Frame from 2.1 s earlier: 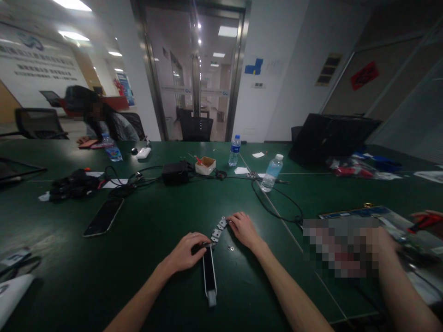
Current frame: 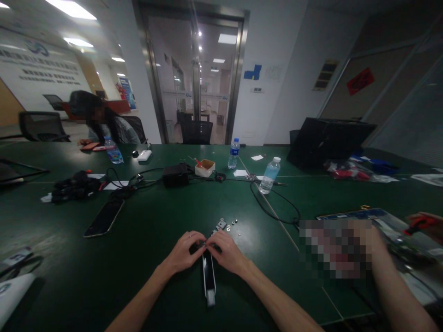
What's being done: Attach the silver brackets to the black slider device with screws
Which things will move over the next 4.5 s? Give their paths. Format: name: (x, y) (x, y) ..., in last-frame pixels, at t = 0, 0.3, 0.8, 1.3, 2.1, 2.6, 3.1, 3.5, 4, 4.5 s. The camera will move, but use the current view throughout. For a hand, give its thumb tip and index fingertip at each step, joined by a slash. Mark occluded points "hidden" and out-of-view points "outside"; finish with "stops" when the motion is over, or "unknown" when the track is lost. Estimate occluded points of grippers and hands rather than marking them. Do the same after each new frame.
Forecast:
left hand: (203, 248)/(206, 244) (202, 246)/(204, 246) (193, 249)/(193, 249) (193, 251)/(196, 250) (197, 250)/(197, 249) (199, 250)/(200, 248) stops
right hand: (208, 245)/(207, 248) (207, 246)/(206, 248) (220, 246)/(219, 248) (219, 246)/(217, 248) (220, 247)/(219, 249) (219, 246)/(218, 248) (232, 230)/(229, 228) (229, 232)/(228, 232) stops

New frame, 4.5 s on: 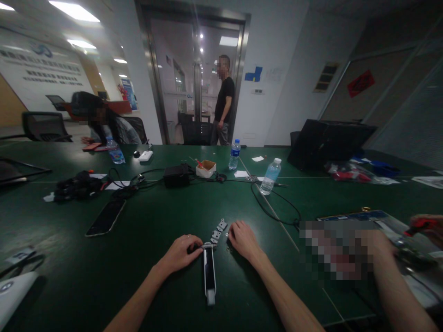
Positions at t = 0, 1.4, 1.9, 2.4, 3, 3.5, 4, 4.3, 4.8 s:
right hand: (231, 231)/(231, 233) (210, 248)/(211, 252) (208, 249)/(209, 251) (211, 249)/(208, 250) (211, 247)/(211, 250) (215, 241)/(215, 245) stops

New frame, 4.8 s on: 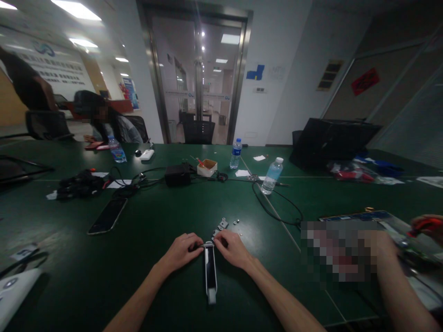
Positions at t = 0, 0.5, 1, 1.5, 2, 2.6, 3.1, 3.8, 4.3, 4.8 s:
right hand: (216, 240)/(216, 244) (220, 235)/(219, 239) (234, 229)/(233, 230) (231, 234)/(228, 235) (231, 235)/(228, 235) (231, 237)/(230, 238) (228, 239)/(227, 240) (212, 251)/(212, 250) stops

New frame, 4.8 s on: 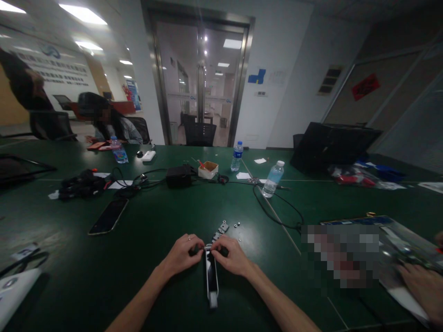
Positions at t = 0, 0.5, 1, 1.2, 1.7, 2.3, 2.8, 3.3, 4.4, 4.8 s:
right hand: (213, 252)/(211, 253) (215, 250)/(213, 253) (215, 250)/(214, 253) (217, 248)/(215, 251) (224, 238)/(223, 240) (232, 253)/(228, 251) (227, 247)/(226, 247) (217, 245)/(215, 246) (237, 254)/(233, 252) (234, 258)/(231, 253)

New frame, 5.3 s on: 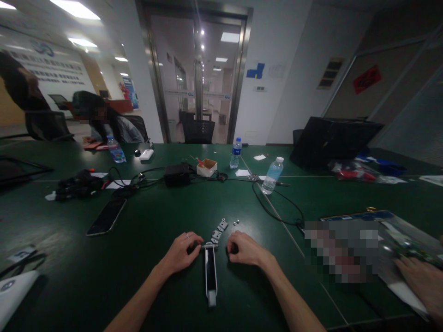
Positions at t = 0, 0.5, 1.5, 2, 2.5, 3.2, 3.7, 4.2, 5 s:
left hand: (198, 247)/(203, 244) (199, 247)/(203, 245) (205, 255)/(210, 252) (197, 248)/(200, 244) (198, 250)/(200, 247) stops
right hand: (232, 257)/(229, 255) (223, 249)/(220, 249) (207, 254)/(213, 250) (216, 246)/(217, 246) (221, 247)/(219, 248) stops

